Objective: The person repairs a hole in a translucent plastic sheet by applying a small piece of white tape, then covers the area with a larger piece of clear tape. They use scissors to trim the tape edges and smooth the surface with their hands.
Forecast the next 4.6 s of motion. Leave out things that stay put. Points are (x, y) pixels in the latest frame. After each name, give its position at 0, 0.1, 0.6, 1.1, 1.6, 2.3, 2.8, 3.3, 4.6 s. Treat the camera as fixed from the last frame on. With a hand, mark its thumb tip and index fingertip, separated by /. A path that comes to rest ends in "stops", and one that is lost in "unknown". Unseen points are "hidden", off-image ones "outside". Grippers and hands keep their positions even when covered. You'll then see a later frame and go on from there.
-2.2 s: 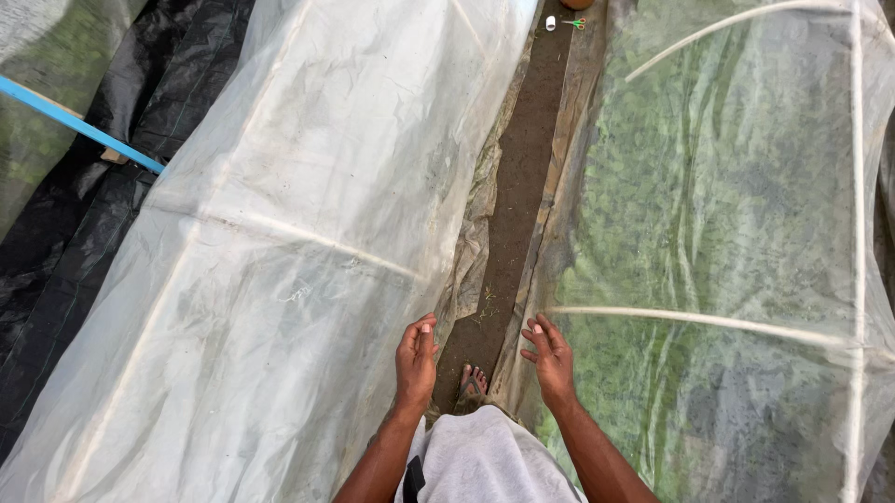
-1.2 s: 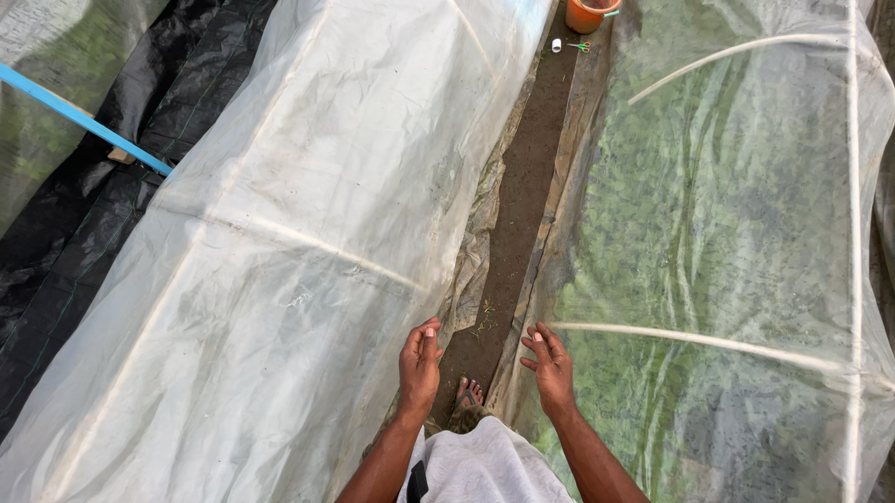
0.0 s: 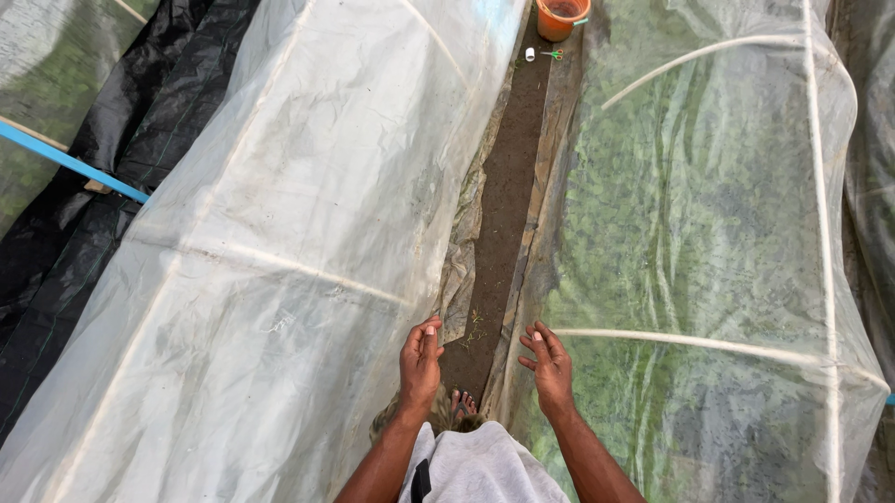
left hand: (430, 329)/(439, 322) (433, 322)/(443, 316) (453, 279)/(463, 278) (450, 251)/(458, 252) (453, 228)/(459, 229) (475, 174)/(479, 179) (495, 177)/(485, 184) (475, 209)/(473, 210) (478, 144)/(474, 139)
right hand: (536, 336)/(538, 323) (539, 331)/(541, 319) (544, 305)/(547, 298) (544, 281)/(549, 277) (545, 234)/(543, 235) (555, 168)/(554, 175) (527, 199)/(535, 198) (519, 197)/(524, 197) (463, 143)/(460, 138)

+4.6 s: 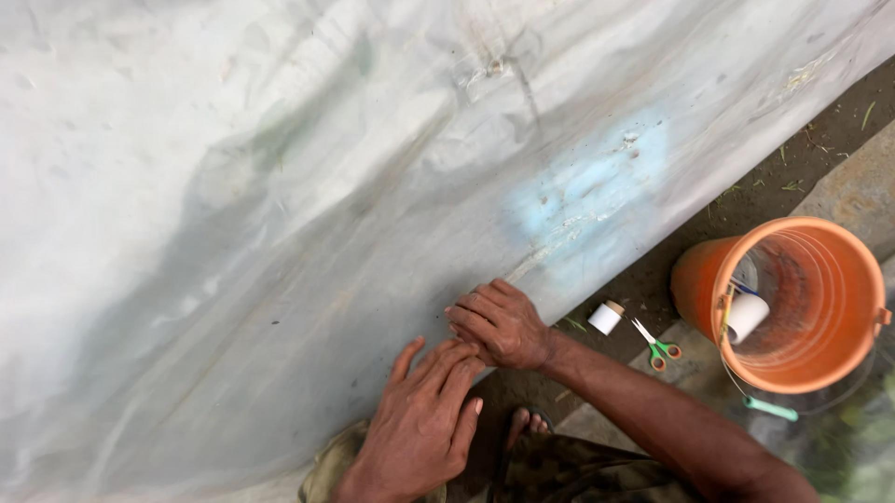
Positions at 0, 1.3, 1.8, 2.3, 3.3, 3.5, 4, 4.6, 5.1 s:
small white tape roll: (606, 317) (606, 317) (606, 317) (606, 317) (599, 289) (605, 285) (624, 269) (742, 301) (800, 312)
left hand: (474, 401)/(476, 365) (402, 77)/(373, 17) (369, 101)/(337, 46) (499, 259)/(483, 250) (439, 291)/(448, 243) (442, 287)/(446, 243) (497, 280)/(490, 241) (579, 299)/(583, 245) (621, 249)/(643, 206)
right hand: (453, 326)/(450, 310) (517, 265)/(501, 234) (582, 255)/(574, 225) (580, 325)/(581, 309) (581, 314)/(582, 289) (582, 312)/(584, 287) (568, 300)/(574, 271) (589, 294)/(595, 248) (635, 276)/(672, 195)

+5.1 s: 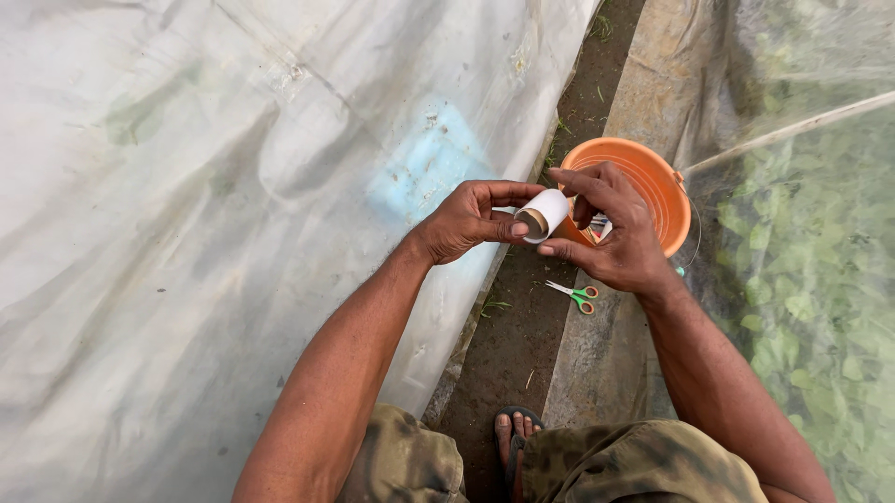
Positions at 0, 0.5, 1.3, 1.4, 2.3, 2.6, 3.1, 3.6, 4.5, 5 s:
small white tape roll: (541, 217) (547, 224) (551, 216) (545, 200) (404, 166) (352, 160) (393, 171) (421, 184) (414, 146) (427, 141)
left hand: (525, 229)/(541, 190) (532, 228)/(547, 202) (534, 203)/(550, 212) (535, 194)/(549, 198) (391, 187)/(395, 182) (335, 184)/(338, 182) (385, 206)/(381, 204) (418, 224)/(412, 223) (404, 191)/(395, 189) (411, 180)/(405, 185)
right hand: (541, 250)/(555, 174) (551, 254)/(551, 203) (546, 252)/(551, 163) (543, 233)/(557, 154) (516, 235)/(517, 224) (487, 273)/(480, 269) (494, 231)/(461, 244) (471, 252)/(491, 245) (404, 193)/(399, 157) (440, 168)/(428, 152)

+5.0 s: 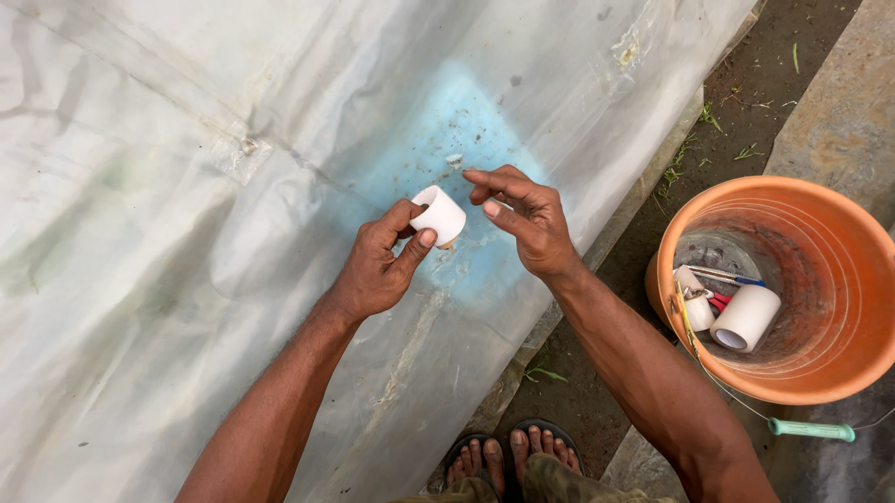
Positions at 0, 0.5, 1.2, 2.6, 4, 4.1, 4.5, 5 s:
small white tape roll: (438, 215) (442, 217) (458, 242) (443, 248) (444, 235) (443, 232) (445, 217) (459, 222)
left hand: (435, 231)/(432, 228) (440, 236)/(440, 231) (458, 264)/(456, 243) (448, 259)/(446, 251) (451, 247)/(436, 247) (450, 244)/(435, 245) (456, 223)/(435, 228) (453, 236)/(454, 227)
right hand: (484, 212)/(472, 183) (463, 226)/(460, 205) (479, 231)/(480, 235) (464, 233)/(466, 242) (463, 218)/(468, 222) (467, 212)/(471, 217) (477, 197)/(487, 203) (481, 184)/(487, 189)

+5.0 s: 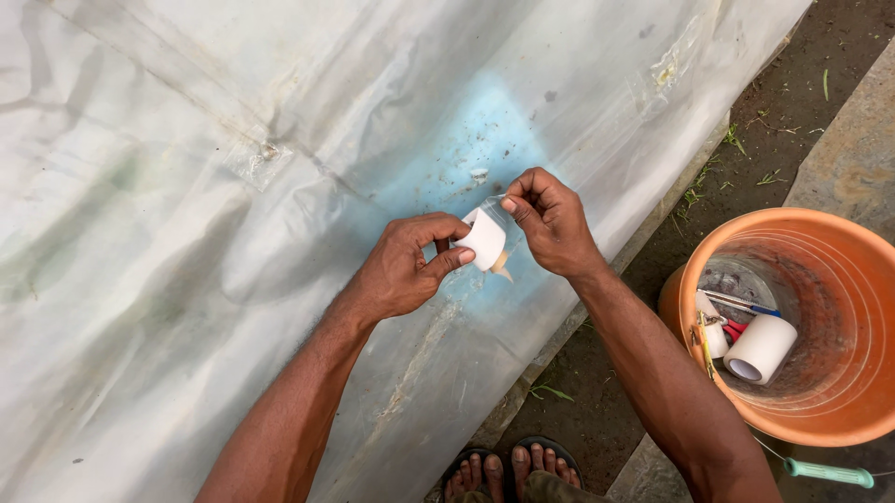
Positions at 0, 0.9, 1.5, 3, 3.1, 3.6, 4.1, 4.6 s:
small white tape roll: (480, 239) (458, 212) (456, 211) (452, 207) stops
left hand: (475, 255)/(475, 245) (459, 216)/(456, 205) (457, 212)/(454, 202) (455, 209)/(451, 200) (455, 208)/(450, 201) (451, 211)/(447, 202) stops
right hand: (503, 200)/(509, 204) (493, 168)/(503, 174) (489, 168)/(499, 174) (475, 163)/(507, 159) (470, 167)/(507, 159) (492, 164)/(512, 159) (490, 174)/(517, 158) (485, 173)/(517, 153)

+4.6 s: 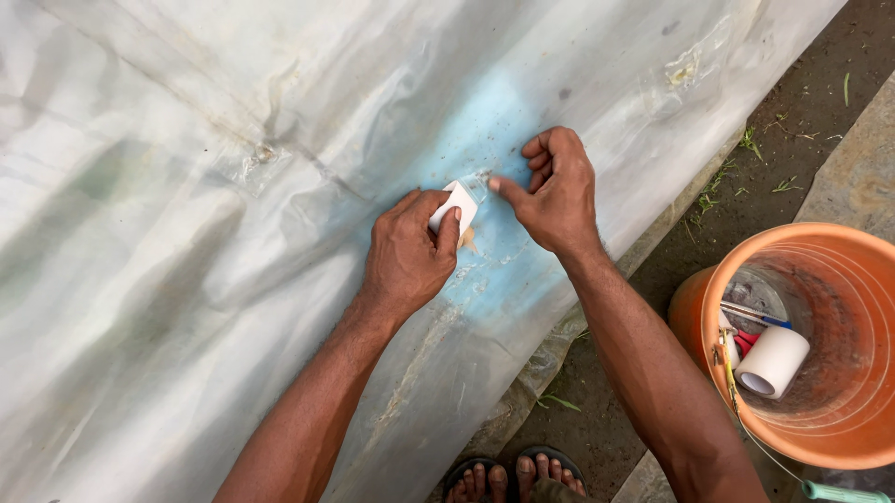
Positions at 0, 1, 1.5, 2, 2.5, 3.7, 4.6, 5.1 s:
right hand: (494, 171)/(529, 152) (488, 185)/(525, 152) (473, 167)/(517, 150) (475, 177)/(520, 146) (471, 168)/(519, 139) (475, 187)/(523, 140) (495, 259)/(529, 230) (681, 429)/(686, 405)

